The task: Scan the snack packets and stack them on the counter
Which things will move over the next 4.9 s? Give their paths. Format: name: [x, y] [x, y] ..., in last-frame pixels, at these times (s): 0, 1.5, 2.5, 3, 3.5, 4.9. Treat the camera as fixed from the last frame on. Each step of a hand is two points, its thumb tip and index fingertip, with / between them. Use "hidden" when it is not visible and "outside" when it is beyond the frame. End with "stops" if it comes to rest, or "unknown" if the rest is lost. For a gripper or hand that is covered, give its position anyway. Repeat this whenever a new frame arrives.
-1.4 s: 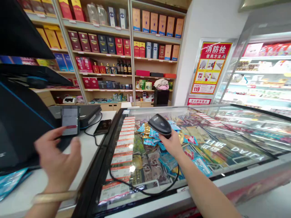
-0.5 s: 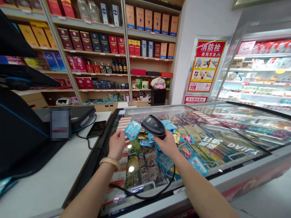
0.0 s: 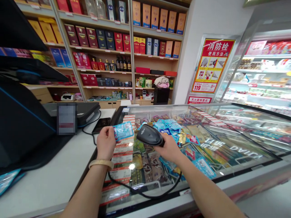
black barcode scanner: [150, 135] [141, 130] [148, 127] [153, 122] [151, 124] [144, 131]
blue snack packet: [123, 131] [122, 134] [62, 157] [9, 178] stops
gold snack packet: hidden hidden hidden hidden [139, 128] [127, 121]
right hand: [154, 147]/[152, 142] [146, 138]/[144, 136] [151, 137]/[147, 133] [154, 130]/[151, 127] [153, 133]/[150, 129] [147, 140]/[146, 135]

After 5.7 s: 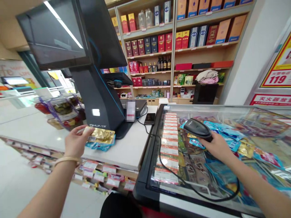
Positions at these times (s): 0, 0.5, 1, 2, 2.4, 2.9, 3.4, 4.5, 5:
black barcode scanner: [198, 129] [198, 130] [199, 124] [199, 123] [194, 126] [188, 133] [188, 134] [192, 135] [192, 134]
gold snack packet: [102, 135] [101, 138] [117, 133] [117, 133] [117, 133] [117, 133] [117, 133] [117, 133] hidden
gold snack packet: [191, 136] [191, 136] [191, 136] [182, 125] [168, 124] [172, 122] [172, 124] [120, 126] [108, 131]
left hand: [96, 128]/[89, 127] [95, 132]/[88, 133] [147, 119]/[144, 112] [172, 121]/[174, 122] [162, 122]/[161, 119] [168, 120]/[168, 119] [168, 120]/[168, 120] [113, 124]/[113, 124] unknown
right hand: [198, 138]/[197, 134] [199, 138]/[197, 135] [201, 133]/[197, 129] [200, 132]/[197, 127] [198, 137]/[195, 132] [196, 144]/[191, 138] stops

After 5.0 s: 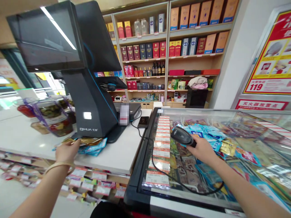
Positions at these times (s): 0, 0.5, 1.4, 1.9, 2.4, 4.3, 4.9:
black barcode scanner: [183, 136] [187, 128] [186, 127] [186, 128] [186, 128] [189, 130] [188, 130]
gold snack packet: [99, 134] [87, 139] hidden hidden hidden hidden hidden
gold snack packet: [181, 136] [181, 136] [179, 137] [176, 141] [168, 122] [74, 139] hidden
right hand: [188, 145]/[184, 140] [190, 138]/[187, 134] [188, 137]/[186, 131] [189, 138]/[187, 133] [189, 138]/[186, 131] [190, 138]/[188, 133] [190, 138]/[188, 133]

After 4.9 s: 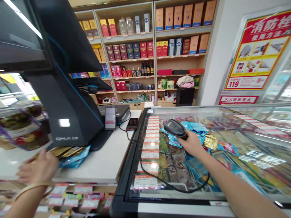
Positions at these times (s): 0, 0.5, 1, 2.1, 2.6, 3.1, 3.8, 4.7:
black barcode scanner: [176, 129] [177, 124] [179, 121] [174, 128] stops
blue snack packet: hidden [174, 135] hidden [156, 124] [157, 129] [154, 128] [150, 126] [107, 140]
right hand: [177, 137]/[175, 133] [179, 133]/[176, 128] [180, 130]/[178, 127] [177, 138]/[174, 133] stops

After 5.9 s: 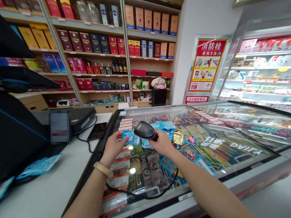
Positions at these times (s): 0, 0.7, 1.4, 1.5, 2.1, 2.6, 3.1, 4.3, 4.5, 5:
blue snack packet: [130, 137] [123, 133] [124, 133] [123, 133] [51, 149] [56, 155] [68, 151] stops
blue snack packet: hidden hidden hidden hidden [146, 144] [146, 144] [146, 144] [128, 134] [125, 136] [125, 136]
left hand: [130, 137]/[127, 136] [123, 132]/[121, 130] [121, 132]/[120, 130] [122, 132]/[120, 130] [49, 144]/[46, 144] [46, 144]/[44, 140] [136, 131]/[135, 128] [123, 131]/[122, 131] [120, 129]/[119, 128] [122, 129]/[120, 127]

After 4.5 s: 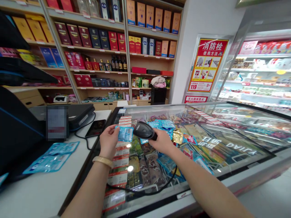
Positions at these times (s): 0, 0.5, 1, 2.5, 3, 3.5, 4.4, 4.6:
black barcode scanner: [145, 131] [143, 134] [143, 134] [149, 125] [153, 120] [152, 121] [144, 130] [143, 132]
blue snack packet: [125, 134] [125, 134] [125, 134] [42, 157] stops
blue snack packet: hidden hidden hidden [144, 137] [144, 137] [143, 134] [119, 131] [118, 129]
left hand: [120, 127]/[119, 126] [121, 127]/[120, 125] [120, 126]/[119, 125] [87, 130]/[85, 123] [144, 138]/[138, 135] [146, 140]/[139, 131] [118, 131]/[114, 130] [117, 130]/[113, 129]
right hand: [149, 140]/[147, 135] [146, 143]/[147, 138] [147, 143]/[147, 138] [151, 135]/[149, 130] [154, 128]/[152, 128] [153, 130]/[152, 127] [148, 141]/[145, 134] [147, 142]/[145, 136]

